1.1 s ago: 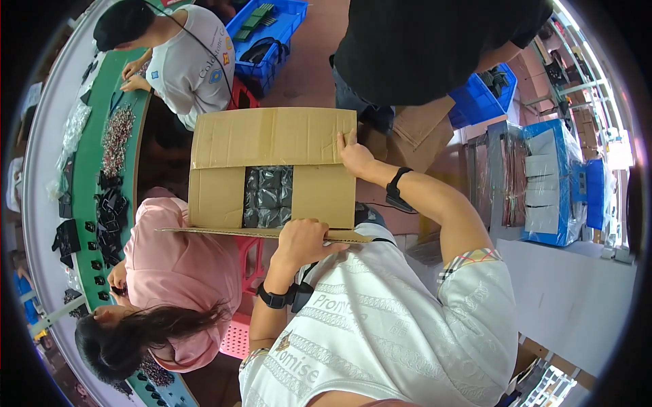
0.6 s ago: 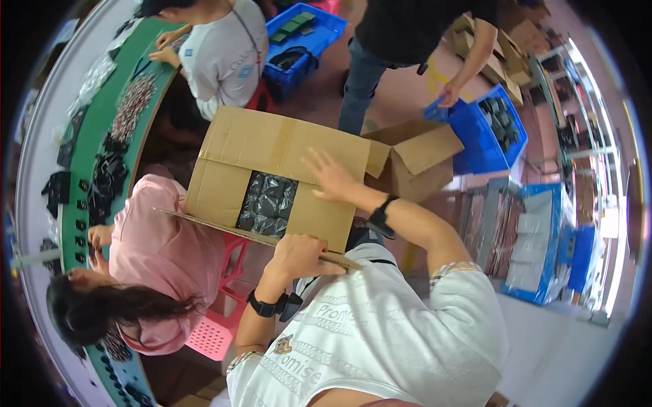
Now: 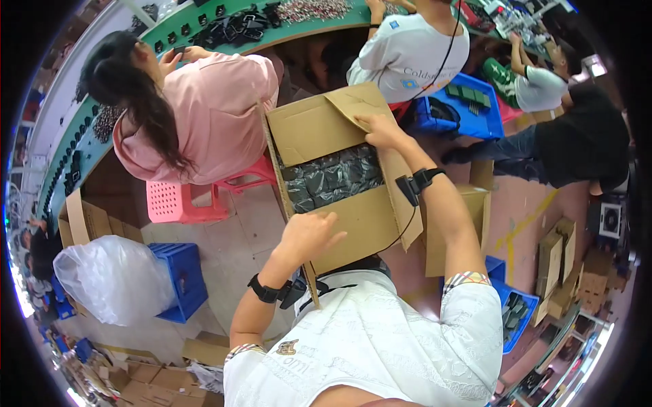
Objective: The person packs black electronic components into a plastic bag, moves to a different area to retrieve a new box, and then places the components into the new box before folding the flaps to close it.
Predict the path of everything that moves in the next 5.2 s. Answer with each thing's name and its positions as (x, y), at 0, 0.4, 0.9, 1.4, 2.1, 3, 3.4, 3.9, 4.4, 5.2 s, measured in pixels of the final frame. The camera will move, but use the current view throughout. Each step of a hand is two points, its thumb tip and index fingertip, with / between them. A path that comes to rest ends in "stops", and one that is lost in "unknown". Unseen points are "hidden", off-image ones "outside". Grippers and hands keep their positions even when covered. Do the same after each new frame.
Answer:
cardboard box of bagged black components: (334, 178) (346, 175) (344, 175) (336, 171) (336, 168) (347, 177) (366, 168) (380, 165) (353, 177) (343, 177)
left hand: (341, 234)/(328, 223) (314, 135)/(310, 135) (310, 100)/(306, 103) (298, 96)/(293, 101) (310, 116)/(312, 113) (331, 112)/(328, 110) (396, 165)/(395, 161) (396, 206)/(391, 183) (330, 261)/(327, 234) (310, 264)/(297, 238)
right hand: (365, 138)/(353, 116) (357, 142)/(350, 126) (334, 154)/(338, 134) (329, 147)/(330, 129) (313, 101)/(314, 97) (318, 99)/(324, 98) (358, 99)/(367, 68) (436, 150)/(450, 137) (387, 182)/(398, 164) (402, 177)/(402, 177)

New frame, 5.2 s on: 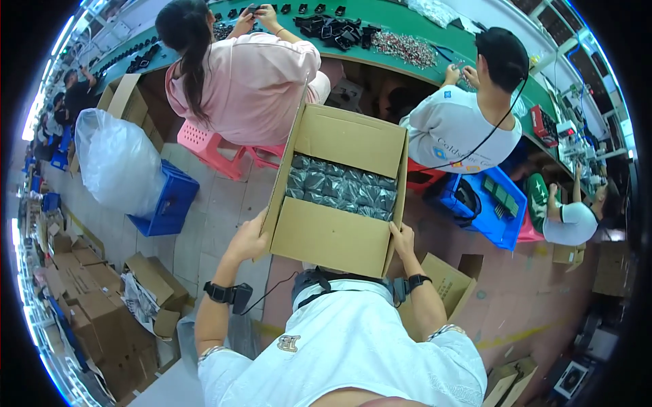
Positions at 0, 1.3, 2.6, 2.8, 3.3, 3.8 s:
cardboard box of bagged black components: (339, 189) (356, 200) (348, 206) (348, 213) (348, 198) (347, 196)
left hand: (266, 233)/(271, 208) (290, 209)/(287, 206) (292, 270)/(297, 265) (307, 317)/(304, 306) (317, 311)/(314, 296) (321, 278)/(324, 283)
right hand: (392, 224)/(393, 226) (411, 234)/(410, 231) (382, 181)/(374, 158) (384, 177)/(373, 157) (403, 99)/(401, 88) (386, 89)/(396, 73)

